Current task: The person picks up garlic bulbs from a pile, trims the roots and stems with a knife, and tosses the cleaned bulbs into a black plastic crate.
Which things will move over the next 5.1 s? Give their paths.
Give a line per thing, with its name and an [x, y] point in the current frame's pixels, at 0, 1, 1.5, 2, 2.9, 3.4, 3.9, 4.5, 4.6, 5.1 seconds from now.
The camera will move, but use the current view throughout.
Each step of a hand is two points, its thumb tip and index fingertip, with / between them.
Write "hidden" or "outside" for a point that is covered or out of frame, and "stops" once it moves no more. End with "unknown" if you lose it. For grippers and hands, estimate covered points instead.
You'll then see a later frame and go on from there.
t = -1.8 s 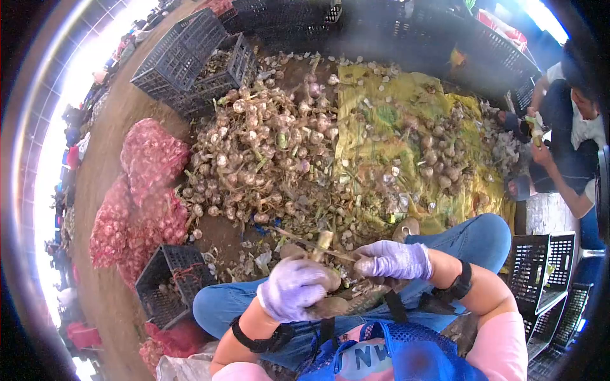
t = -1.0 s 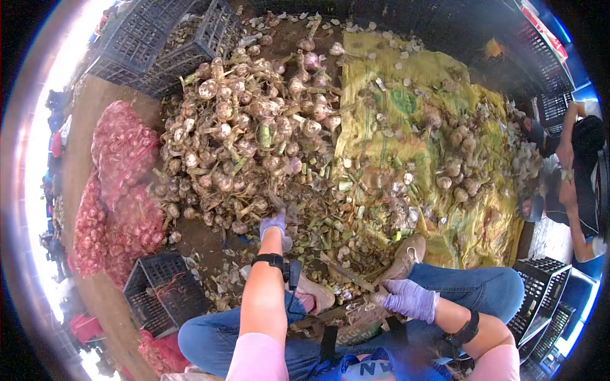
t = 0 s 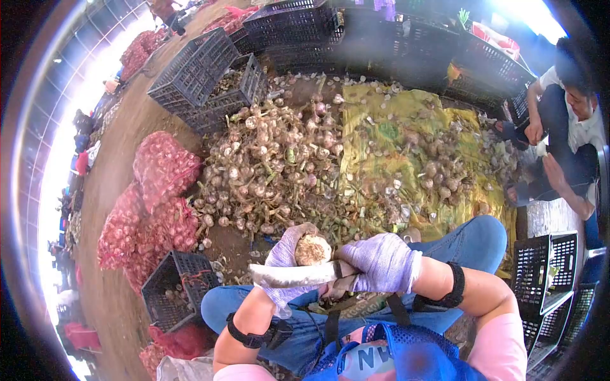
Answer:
knife: [310, 274] [331, 249] [332, 220] [331, 220] [330, 220] [319, 280] [363, 220] [364, 243] [360, 243] [352, 239]
garlic bulb: [313, 251] [318, 262] [311, 243] [357, 175] hidden hidden hidden hidden hidden hidden
garlic bulb: hidden hidden hidden hidden [306, 206] [321, 255] [326, 265] [270, 231] [293, 202] hidden
left hand: [321, 257]/[317, 234] [337, 296]/[333, 281] [294, 226]/[300, 249] [344, 191]/[343, 182] [317, 224]/[307, 194] [336, 281]/[322, 237] [345, 285]/[327, 245] [268, 210]/[263, 215] [275, 183]/[278, 181] [289, 234]/[282, 224]
right hand: [342, 288]/[349, 263] [355, 260]/[359, 256] [352, 228]/[350, 239] [357, 260]/[365, 269] [349, 234]/[361, 228] [347, 286]/[359, 267] [377, 242]/[387, 239] [384, 262]/[380, 253] [371, 252]/[382, 253] [365, 245]/[380, 248]

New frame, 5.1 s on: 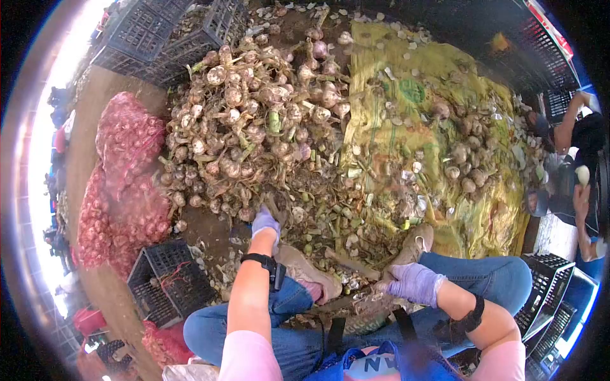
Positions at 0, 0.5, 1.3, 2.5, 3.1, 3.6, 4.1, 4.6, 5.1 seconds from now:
knife: [360, 268] [348, 262] [356, 258] [357, 255] [357, 259] [358, 262] [360, 260] stops
garlic bulb: [271, 205] [141, 255] hidden hidden hidden hidden hidden hidden hidden
left hand: [275, 224]/[265, 209] [138, 265]/[133, 250] [275, 182]/[263, 173] [235, 195]/[239, 198] [277, 205]/[261, 203] [277, 204]/[271, 200] [255, 221]/[243, 221] [271, 200]/[257, 187] [289, 187]/[284, 167]

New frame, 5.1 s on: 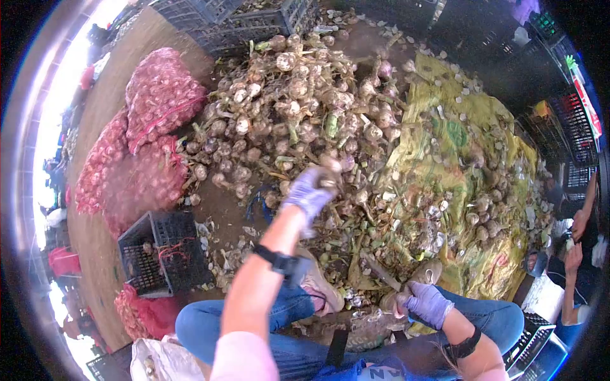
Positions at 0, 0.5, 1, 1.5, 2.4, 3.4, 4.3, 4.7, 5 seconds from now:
knife: [386, 277] [386, 277] [381, 268] [380, 272] [380, 267] [374, 264] [380, 262] [377, 266] [377, 266]
garlic bulb: [327, 177] [129, 238] hidden hidden hidden hidden hidden hidden hidden
left hand: [337, 194]/[337, 174] [132, 236]/[129, 229] [247, 143]/[229, 134] [278, 178]/[268, 167] [239, 147]/[233, 144] [292, 181]/[287, 172] [249, 157]/[244, 147] [230, 172]/[231, 170] [268, 216]/[257, 204]
right hand: [397, 300]/[407, 301] [394, 297]/[407, 298] [393, 290]/[407, 291] [390, 291]/[400, 298] [392, 289]/[401, 293] [381, 284]/[393, 289] [392, 283]/[400, 291] [386, 285]/[395, 293] [386, 288]/[399, 289]

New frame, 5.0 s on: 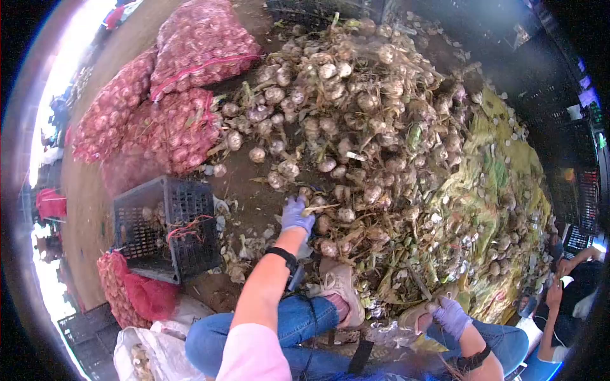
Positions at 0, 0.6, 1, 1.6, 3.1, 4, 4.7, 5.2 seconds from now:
knife: [421, 286] [423, 290] [429, 291] [447, 307] outside outside [450, 329] [453, 330]
garlic bulb: [305, 194] [128, 192] hidden hidden hidden hidden hidden hidden
garlic bulb: hidden hidden hidden [388, 234] outside outside [414, 332] [462, 351]
left hand: [310, 211]/[299, 194] [140, 203]/[128, 191] [302, 199]/[305, 184] [390, 257]/[393, 228] outside outside [424, 317]/[405, 324] [477, 311]/[460, 342]
right hand: [429, 309]/[436, 310] [428, 310]/[435, 310] [438, 314]/[443, 317] [447, 332]/[449, 320] outside outside [458, 341]/[437, 349] [461, 341]/[441, 343]

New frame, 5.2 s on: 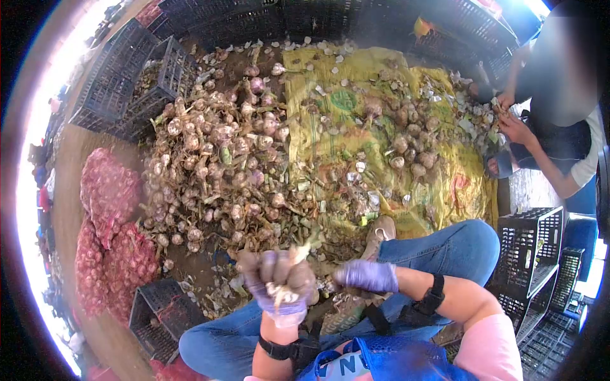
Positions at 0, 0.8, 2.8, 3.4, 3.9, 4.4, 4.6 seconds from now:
knife: [324, 271] [331, 230] hidden [330, 259] [310, 297] [280, 357] [274, 362]
garlic bulb: hidden hidden hidden [238, 258] [255, 290] [267, 342] [271, 348]
left hand: [237, 252]/[265, 284] [280, 218]/[279, 206] [206, 292]/[211, 281] [250, 268]/[240, 258] [273, 309]/[243, 272] [295, 358]/[264, 318] [301, 359]/[263, 334]
right hand: [334, 277]/[336, 287] [341, 245]/[338, 261] [351, 297]/[367, 303] [344, 271]/[358, 273] [333, 325]/[349, 306] [324, 366]/[338, 347] [324, 368]/[331, 348]

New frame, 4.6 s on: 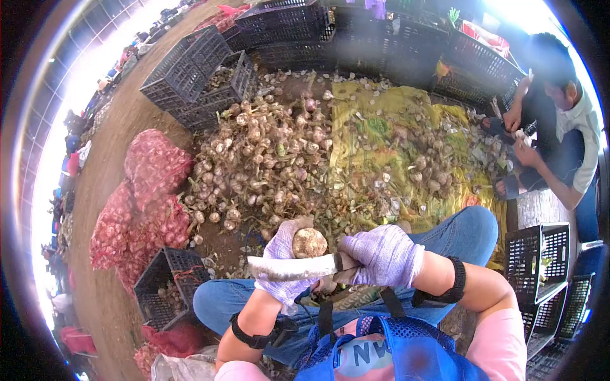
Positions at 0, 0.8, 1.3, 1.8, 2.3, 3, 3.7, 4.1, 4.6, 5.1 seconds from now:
knife: [305, 267] [320, 238] [365, 224] [353, 222] [328, 229] [320, 269] [321, 209] [336, 216] [348, 221] [328, 214]
garlic bulb: [309, 244] [316, 259] [377, 148] hidden hidden hidden hidden hidden hidden hidden
garlic bulb: hidden hidden hidden hidden [307, 209] [315, 249] [281, 224] [348, 177] hidden hidden
left hand: [330, 262]/[308, 225] [324, 287]/[325, 275] [293, 168]/[291, 158] [275, 257]/[276, 249] [324, 232]/[308, 193] [338, 270]/[314, 232] [274, 230]/[281, 212] [334, 203]/[322, 184] [269, 231]/[266, 240] [288, 202]/[273, 183]
right hand: [347, 277]/[356, 258] [352, 248]/[359, 250] [369, 229]/[382, 244] [368, 230]/[379, 236] [356, 246]/[370, 236] [351, 277]/[357, 254] [344, 246]/[335, 253] [355, 230]/[347, 256] [356, 228]/[347, 250] [345, 234]/[352, 237]

